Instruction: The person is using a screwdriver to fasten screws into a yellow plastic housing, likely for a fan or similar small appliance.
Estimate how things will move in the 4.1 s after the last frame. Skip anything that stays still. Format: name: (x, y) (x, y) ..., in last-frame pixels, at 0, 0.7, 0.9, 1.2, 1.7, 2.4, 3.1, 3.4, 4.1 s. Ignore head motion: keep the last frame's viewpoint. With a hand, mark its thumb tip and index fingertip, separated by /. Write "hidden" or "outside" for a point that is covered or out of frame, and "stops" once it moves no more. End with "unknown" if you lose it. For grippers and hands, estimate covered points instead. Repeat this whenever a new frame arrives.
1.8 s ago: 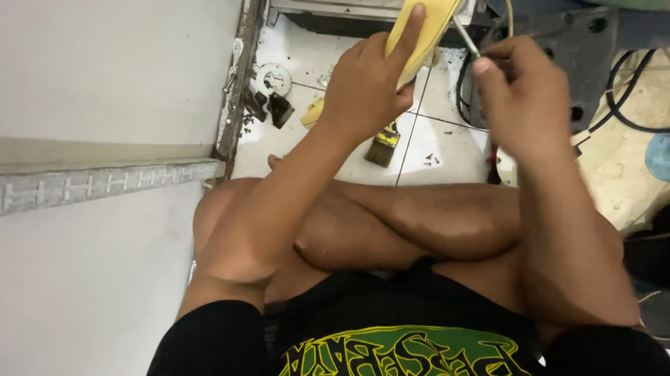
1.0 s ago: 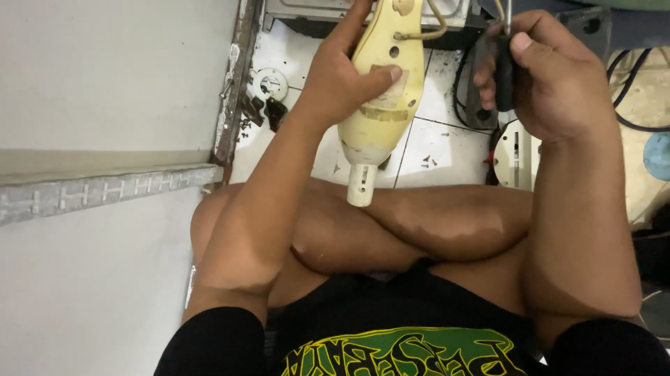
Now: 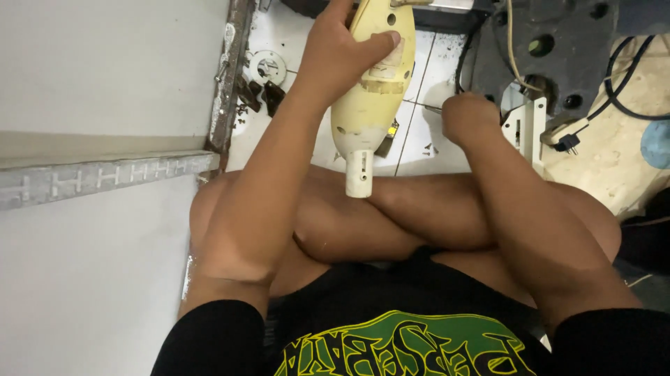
yellow plastic fan housing: (377, 73) (381, 66) (384, 67) (387, 71) (390, 70) (390, 72) (386, 70) (384, 64) (380, 59)
black-handled screwdriver: (450, 112) (505, 47) (502, 53) (464, 66) (459, 66) (461, 64) (460, 66) (461, 68) (455, 87)
small metal screw: hidden hidden (455, 65) (424, 65) (423, 64) (421, 64) (419, 63) (416, 54) (411, 49)
left hand: (390, 42)/(375, 7) (366, 20)/outside (367, 22)/outside (372, 25)/outside (377, 27)/outside (379, 30)/outside (372, 24)/outside (365, 17)/outside (362, 15)/outside
right hand: (459, 118)/(462, 118) (472, 62)/(480, 54) (467, 67)/(468, 53) (434, 78)/(433, 67) (430, 72)/(430, 66) (431, 69)/(437, 58) (429, 67)/(434, 61) (464, 91)/(460, 42) (452, 98)/(446, 66)

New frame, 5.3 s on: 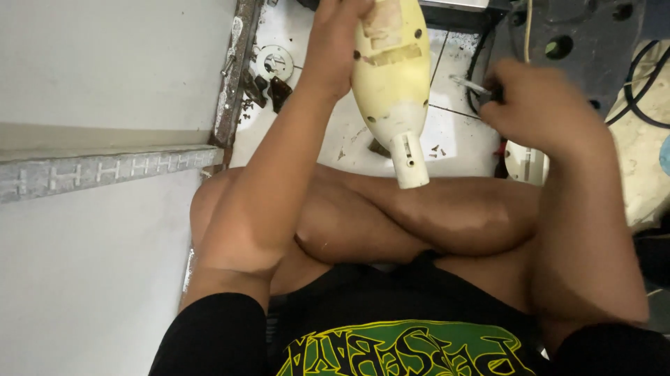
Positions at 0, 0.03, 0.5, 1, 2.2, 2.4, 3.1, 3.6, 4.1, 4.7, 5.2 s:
yellow plastic fan housing: (389, 50) (389, 49) (390, 48) (384, 47) (411, 51) (409, 48) (407, 48) (410, 58) (408, 59) (408, 59) (408, 65)
black-handled screwdriver: (492, 94) (487, 99) (444, 130) (449, 132) (443, 87) (426, 86) (418, 86) (460, 100) (440, 111) (435, 98) (425, 104)
small metal screw: (418, 33) (417, 30) (418, 27) (412, 26) (440, 33) hidden hidden hidden hidden hidden hidden
small metal screw: hidden hidden hidden hidden (404, 78) (389, 70) (384, 74) (388, 70) (387, 70) (385, 70) (389, 80)
left hand: (358, 7)/outside (358, 6)/outside (358, 2)/outside outside (372, 5)/(371, 3) (375, 6)/(370, 3) (378, 7)/(375, 3) (375, 6)/(375, 1) (378, 7)/outside (379, 7)/outside (397, 22)/(377, 5)
right hand: (494, 112)/(497, 87) (487, 117)/(490, 96) (447, 147)/(447, 140) (451, 153)/(456, 138) (409, 92)/(412, 75) (396, 84)/(396, 70) (397, 81)/(393, 63) (445, 112)/(450, 81) (438, 130)/(423, 81) (438, 109)/(427, 83) (432, 112)/(424, 97)

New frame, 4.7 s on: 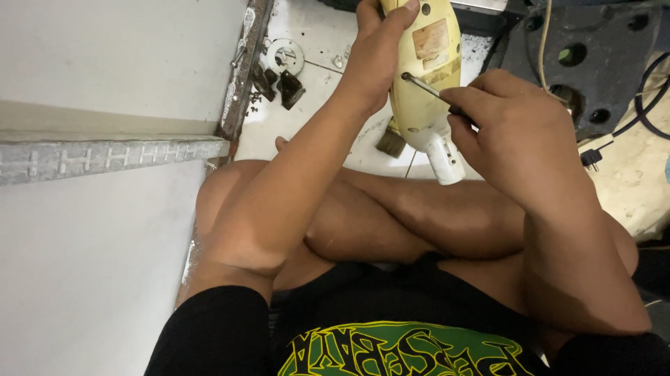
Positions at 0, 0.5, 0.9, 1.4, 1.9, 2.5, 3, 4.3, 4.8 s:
black-handled screwdriver: (455, 108) (444, 112) (442, 115) (447, 108) (448, 109) (439, 103) (437, 100) (440, 93) (443, 89)
left hand: (403, 10)/(397, 1) (420, 26)/(399, 7) (419, 26)/outside (406, 20)/(398, 9) (406, 17)/outside (407, 16)/outside (405, 15)/outside (398, 12)/outside (397, 14)/outside
right hand: (457, 119)/(448, 92) (452, 121)/(444, 105) (442, 129)/(440, 98) (457, 121)/(448, 99) (461, 121)/(450, 98) (449, 113)/(441, 96) (449, 113)/(444, 98) (452, 98)/(467, 74) (457, 113)/(465, 75)

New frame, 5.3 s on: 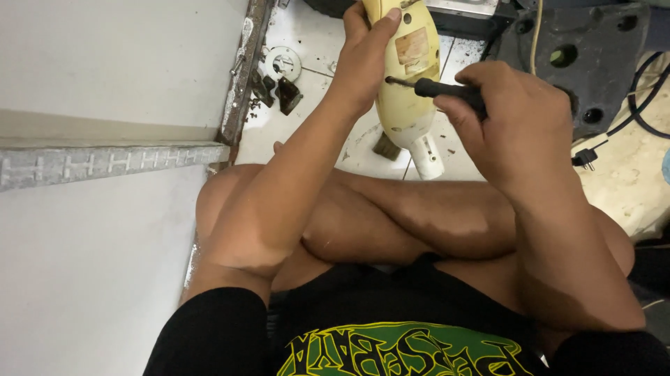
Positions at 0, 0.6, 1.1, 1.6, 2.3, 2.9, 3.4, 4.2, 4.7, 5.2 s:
yellow plastic fan housing: (408, 69) (409, 70) (410, 71) (409, 72) (410, 70) (412, 70) (402, 71) (398, 57) stops
black-handled screwdriver: (433, 89) (434, 90) (436, 91) (433, 92) (433, 98) (430, 98) (419, 97) (505, 70) (497, 63) (472, 81)
small metal screw: (389, 79) (388, 81) (390, 81) (388, 82) (389, 82) (388, 82) (381, 81) (369, 68) stops
left hand: (387, 19)/(375, 2) (385, 19)/(373, 4) (386, 19)/(374, 8) (386, 22)/(372, 5) (388, 21)/(373, 6) (388, 21)/outside (376, 20)/(366, 4) (362, 6)/outside (362, 7)/outside (357, 4)/outside
right hand: (438, 101)/(470, 73) (452, 118)/(471, 77) (457, 103)/(467, 87) (442, 111)/(480, 93) (443, 100)/(482, 108) (441, 124)/(461, 86) (423, 112)/(448, 97) (527, 75)/(540, 59) (516, 72)/(520, 56) (463, 94)/(472, 78)

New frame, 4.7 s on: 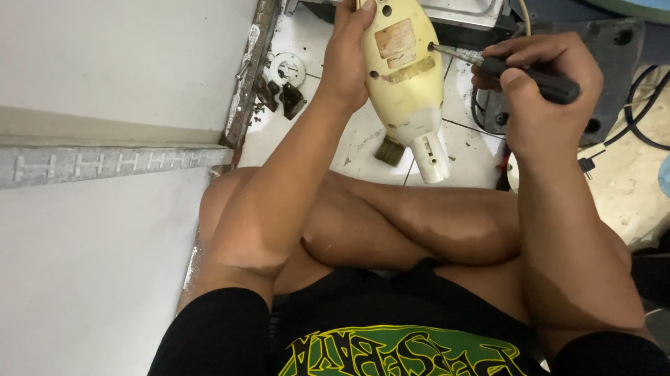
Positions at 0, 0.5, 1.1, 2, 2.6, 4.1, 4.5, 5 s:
yellow plastic fan housing: (402, 63) (402, 61) (400, 63) (396, 62) (398, 68) (403, 75) stops
black-handled screwdriver: (498, 69) (473, 86) (457, 83) (462, 68) (466, 71) (480, 80) (472, 88) (474, 85)
small metal screw: (431, 47) (428, 43) (426, 46) (421, 43) (424, 52) (433, 62) stops
left hand: (367, 13)/outside (362, 10)/outside (361, 11)/outside (362, 10)/outside (371, 18)/outside (378, 21)/outside (383, 20)/outside (383, 23)/(381, 0)
right hand: (516, 77)/(520, 62) (465, 99)/(474, 83) (461, 114)/(462, 75) (472, 84)/(499, 70) (483, 74)/(516, 88) (494, 100)/(528, 63) (480, 99)/(522, 108) (487, 109)/(501, 79)

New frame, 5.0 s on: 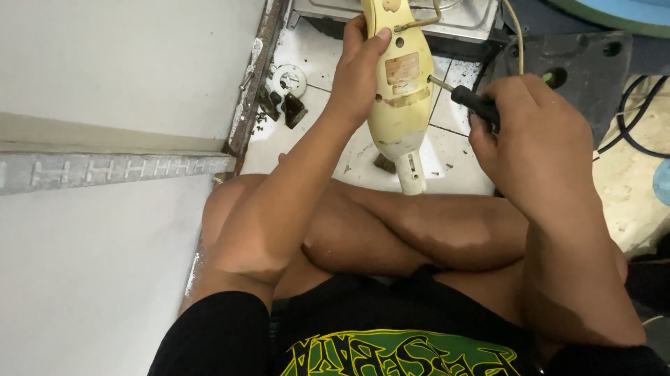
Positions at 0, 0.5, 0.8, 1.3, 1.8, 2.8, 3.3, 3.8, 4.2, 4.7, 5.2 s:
left hand: (380, 38)/(378, 16) (381, 41)/(378, 19) (383, 43)/(380, 18) (381, 41)/(378, 16) (376, 37)/(373, 15) (379, 38)/(374, 13) (381, 41)/(374, 14) (370, 31)/(368, 10) (384, 45)/(366, 7) (390, 50)/(368, 14) (385, 51)/(365, 9)
right hand: (481, 121)/(493, 93) (474, 121)/(494, 89) (479, 120)/(496, 103) (477, 122)/(498, 109) (485, 121)/(503, 98) (478, 122)/(496, 103) (468, 105)/(493, 110) (463, 112)/(471, 95) (460, 118)/(477, 98) (455, 116)/(477, 96) (463, 98)/(475, 80)

